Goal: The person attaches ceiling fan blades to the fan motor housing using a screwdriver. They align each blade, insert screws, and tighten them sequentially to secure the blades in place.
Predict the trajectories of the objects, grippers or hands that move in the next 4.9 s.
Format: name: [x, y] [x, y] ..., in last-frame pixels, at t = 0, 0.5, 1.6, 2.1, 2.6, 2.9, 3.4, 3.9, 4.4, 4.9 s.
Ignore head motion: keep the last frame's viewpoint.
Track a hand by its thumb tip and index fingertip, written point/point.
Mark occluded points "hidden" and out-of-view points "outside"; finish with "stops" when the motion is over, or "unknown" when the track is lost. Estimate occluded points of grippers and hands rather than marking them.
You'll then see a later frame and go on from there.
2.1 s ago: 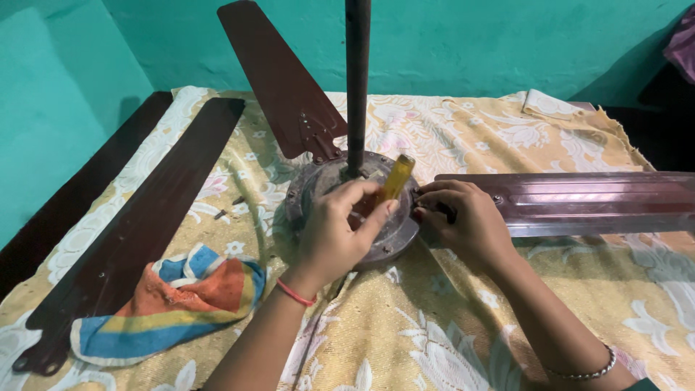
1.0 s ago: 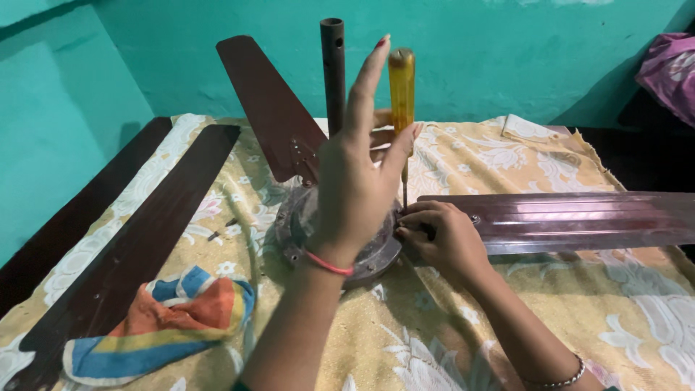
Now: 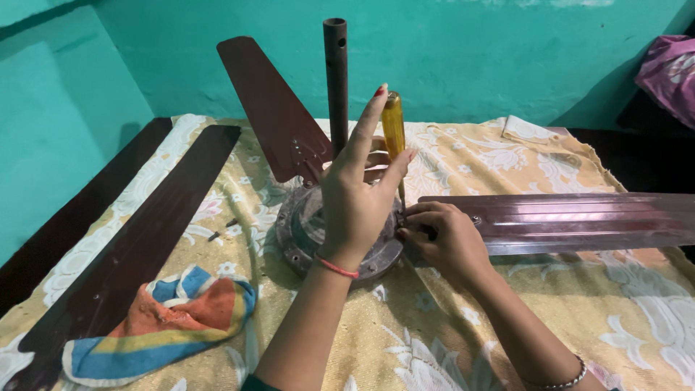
yellow-handled screwdriver: [397, 161] [414, 164] [417, 149] [409, 149] [420, 151] [418, 147] [416, 156] [427, 158] [421, 155] [414, 155]
left hand: [415, 154]/[382, 94] [434, 151]/[413, 96] [447, 128]/[438, 71] [433, 133]/[408, 88] [451, 137]/[433, 84] [444, 114]/[429, 73] [442, 106]/[420, 89] [458, 122]/[449, 102] [454, 111]/[436, 87] [442, 116]/[427, 87]

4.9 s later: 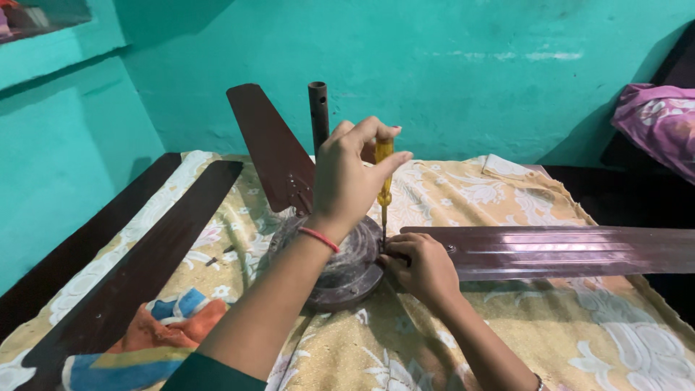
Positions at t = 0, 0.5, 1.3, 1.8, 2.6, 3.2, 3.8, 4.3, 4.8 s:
yellow-handled screwdriver: [384, 191] [396, 196] [390, 191] [393, 194] [395, 191] [400, 200] [372, 190] [377, 191] [377, 189]
left hand: [407, 159]/[394, 135] [421, 163]/[411, 136] [413, 158]/[407, 129] [422, 160]/[421, 133] [417, 153]/[420, 122] [425, 171]/[435, 142] [385, 134]/[377, 135] [364, 120]/[382, 146] [369, 112]/[386, 145]

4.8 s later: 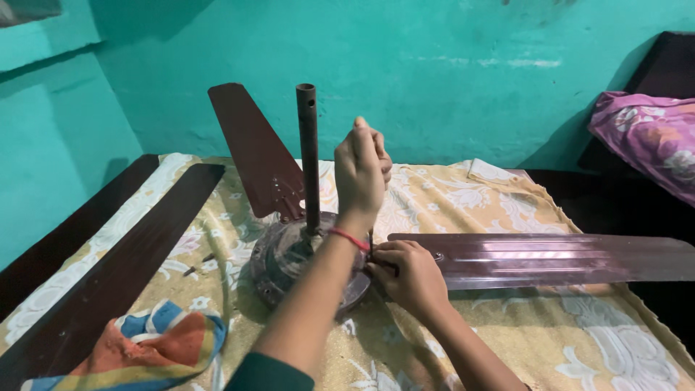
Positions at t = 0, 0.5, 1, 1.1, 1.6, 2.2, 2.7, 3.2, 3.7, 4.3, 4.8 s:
yellow-handled screwdriver: [368, 195] [386, 193] [377, 195] [382, 196] [390, 188] [379, 193] [379, 203] [385, 201] [379, 204] stops
left hand: [359, 117]/[377, 150] [410, 162]/[385, 161] [400, 161]/[384, 146] [404, 170]/[395, 164] [405, 168]/[391, 148] [402, 172]/[390, 134] [395, 174]/[397, 135] [399, 172]/[399, 136] [398, 168]/[389, 142] [401, 168]/[401, 147] [403, 167]/[396, 133]
right hand: [370, 268]/[374, 254] [374, 265]/[378, 254] [372, 266]/[375, 254] [373, 266]/[378, 254] [374, 266]/[375, 254] [372, 266]/[375, 254] [383, 237]/[380, 209] [375, 229]/[374, 219] [376, 227]/[370, 214] stops

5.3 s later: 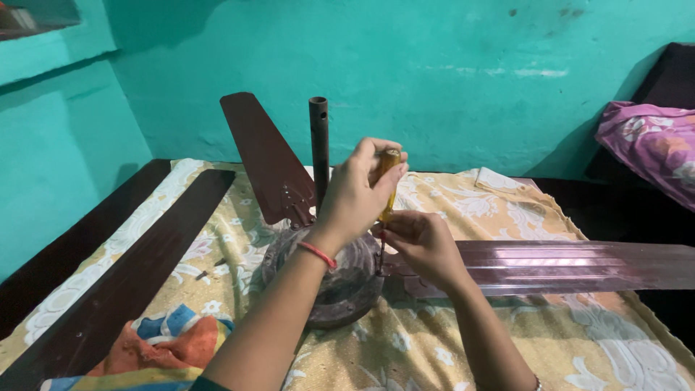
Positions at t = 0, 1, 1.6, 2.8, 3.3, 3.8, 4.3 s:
yellow-handled screwdriver: [386, 209] [386, 211] [388, 213] [373, 202] [371, 202] [354, 213] [327, 295]
left hand: [407, 164]/[398, 147] [412, 168]/[397, 158] [414, 168]/[396, 160] [390, 151]/[381, 150] [383, 144]/[386, 176] [351, 156]/[359, 185] [257, 253]/[271, 258]
right hand: [379, 231]/[376, 216] [389, 247]/[370, 219] [391, 251]/[375, 215] [375, 248]/[366, 241] [392, 304]/[378, 243] [395, 298]/[379, 240] [391, 286]/[384, 249]

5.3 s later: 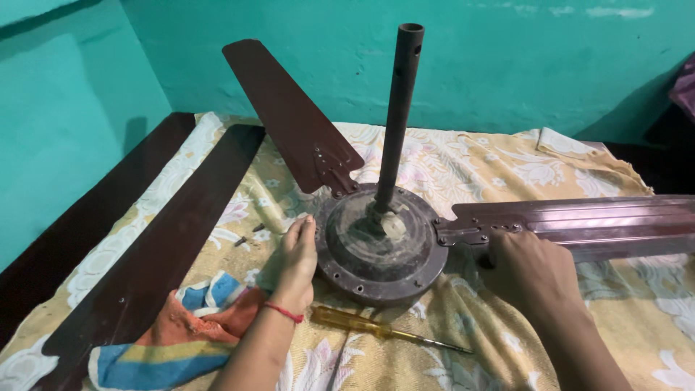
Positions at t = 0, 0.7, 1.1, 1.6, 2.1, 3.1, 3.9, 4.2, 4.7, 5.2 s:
ceiling fan motor with rod and two brown blades: [380, 241] [385, 244] [382, 239] [386, 238] [391, 233] [385, 238] [394, 240] [392, 238] [396, 232] [400, 237]
left hand: [308, 220]/[311, 215] [315, 219]/[318, 216] [310, 222]/[316, 223] [277, 212]/[264, 216] [279, 206]/[276, 196] [313, 241]/[294, 171] [331, 328]/[308, 232] [348, 328]/[309, 243] [346, 312]/[309, 236] [188, 279]/[156, 262]
right hand: [485, 263]/[501, 260] [466, 272]/[466, 257] [525, 253]/[494, 236] [540, 232]/[519, 216] [457, 260]/[441, 283] [448, 256]/[434, 258] [468, 255]/[462, 249] [458, 255]/[443, 253] [457, 250]/[449, 235] [400, 308]/[388, 259]

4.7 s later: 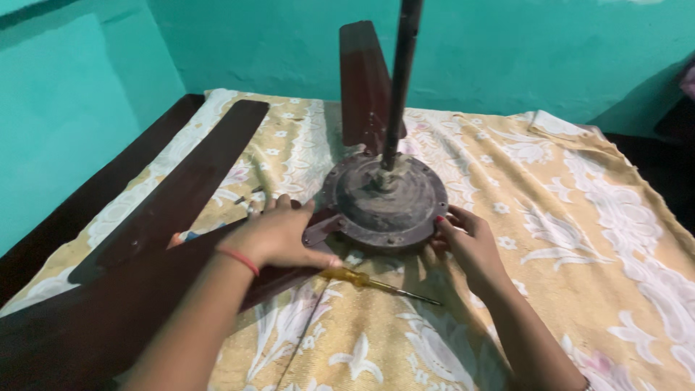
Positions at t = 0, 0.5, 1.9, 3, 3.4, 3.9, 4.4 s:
small dark screws: [249, 195] [249, 195] [258, 182] [494, 206] [519, 217] [507, 204] [504, 210]
left hand: [333, 264]/[305, 199] [195, 235]/[167, 220] [260, 193]/[266, 191] [497, 215]/[496, 204] [509, 202]/[510, 200] [502, 205]/[503, 199] [497, 229]/[504, 222]
right hand: [440, 218]/[435, 206] [381, 263]/[372, 218] [378, 266]/[364, 228] [485, 227]/[486, 206] [516, 224]/[515, 212] [505, 218]/[510, 199] [505, 214]/[517, 187]

